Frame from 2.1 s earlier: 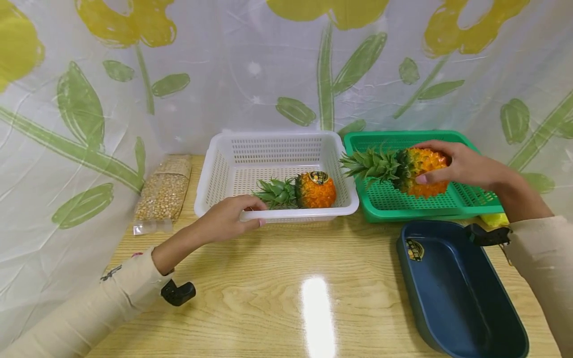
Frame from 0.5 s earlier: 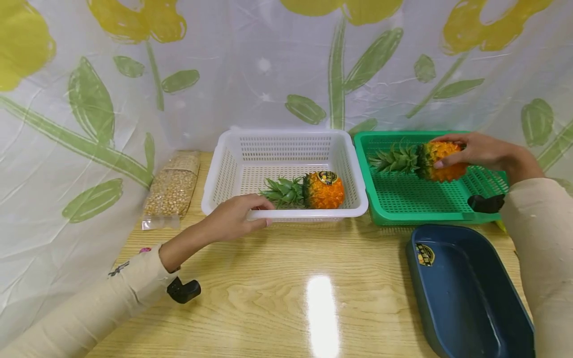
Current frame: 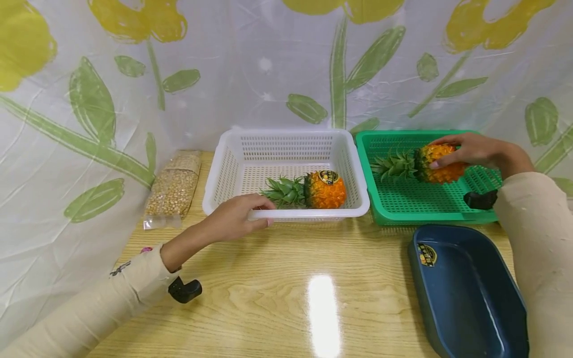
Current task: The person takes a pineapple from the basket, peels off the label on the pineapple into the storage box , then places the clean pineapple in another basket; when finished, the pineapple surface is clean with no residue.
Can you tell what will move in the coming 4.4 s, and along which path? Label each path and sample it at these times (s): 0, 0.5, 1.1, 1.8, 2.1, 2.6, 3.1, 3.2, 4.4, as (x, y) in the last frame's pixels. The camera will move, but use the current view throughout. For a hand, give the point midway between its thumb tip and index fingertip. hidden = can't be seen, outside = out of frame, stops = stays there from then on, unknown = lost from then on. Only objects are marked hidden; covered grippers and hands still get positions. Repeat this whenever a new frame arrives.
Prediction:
small orange pineapple: (431, 163) (424, 162) (425, 167) stops

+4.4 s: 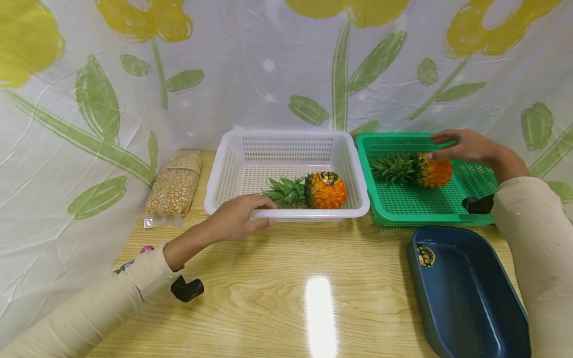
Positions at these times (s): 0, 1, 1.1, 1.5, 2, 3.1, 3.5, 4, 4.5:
left hand: (269, 218) (269, 218) (269, 218) (262, 208) (238, 192) (221, 186) stops
right hand: (417, 147) (383, 155) (378, 157) (358, 159) (338, 162) (309, 169) (305, 177) (300, 181) (301, 185)

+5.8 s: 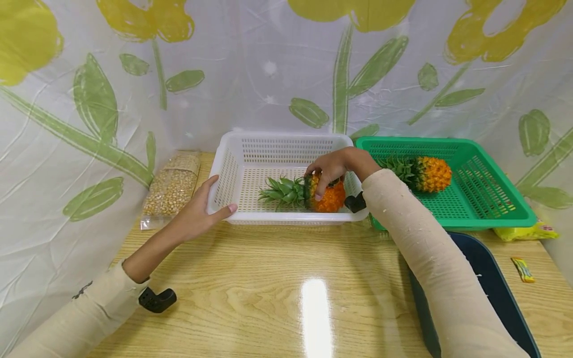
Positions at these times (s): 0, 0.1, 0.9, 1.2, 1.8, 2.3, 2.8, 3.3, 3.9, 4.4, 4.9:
deep orange pineapple with leafy crown: (312, 192) (312, 192) (312, 181) (315, 176) (322, 177) (328, 188) (330, 202) (337, 219) (336, 247) (330, 268) (322, 269)
round black and gold label: (333, 182) (333, 181) (326, 164) (331, 159) (341, 162) (350, 175) (358, 190) (364, 211) (365, 242) (354, 262) (343, 264)
right hand: (301, 187) (301, 186) (302, 175) (306, 172) (313, 173) (318, 183) (322, 197) (329, 213) (329, 242) (321, 262) (313, 264)

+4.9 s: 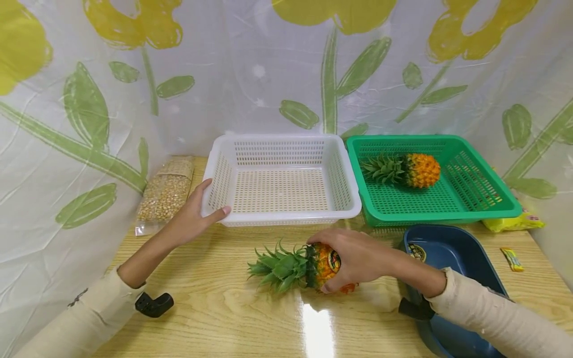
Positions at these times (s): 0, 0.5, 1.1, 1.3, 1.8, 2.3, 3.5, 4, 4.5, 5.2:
left hand: (213, 190) (213, 190) (211, 191) (209, 190) (204, 186) (230, 205) (284, 248) (287, 258) stops
right hand: (307, 262) (305, 258) (303, 256) (302, 257) (301, 256) (301, 256) (301, 257) (302, 254) (303, 251) (314, 246)

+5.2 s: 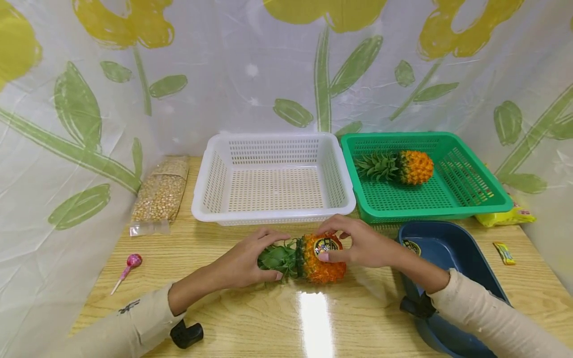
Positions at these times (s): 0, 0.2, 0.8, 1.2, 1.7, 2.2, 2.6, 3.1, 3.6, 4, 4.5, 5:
round black and gold label: (327, 248) (327, 248) (327, 248) (328, 249) (328, 249) (330, 251) (334, 253) (348, 253) (374, 250) (395, 252) (418, 260) (425, 278)
right hand: (309, 244) (310, 243) (308, 246) (310, 246) (312, 249) (313, 257) (320, 257) (335, 256) (360, 251) (380, 250) (405, 253) (409, 270)

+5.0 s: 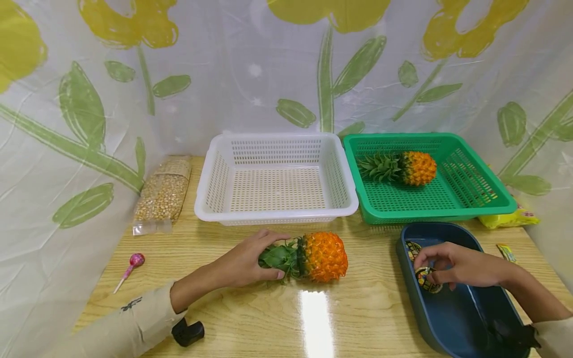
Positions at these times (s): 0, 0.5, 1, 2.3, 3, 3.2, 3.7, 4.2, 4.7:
right hand: (412, 271) (410, 282) (408, 282) (403, 258) (347, 243) (336, 240) (325, 237) (309, 239) (300, 243)

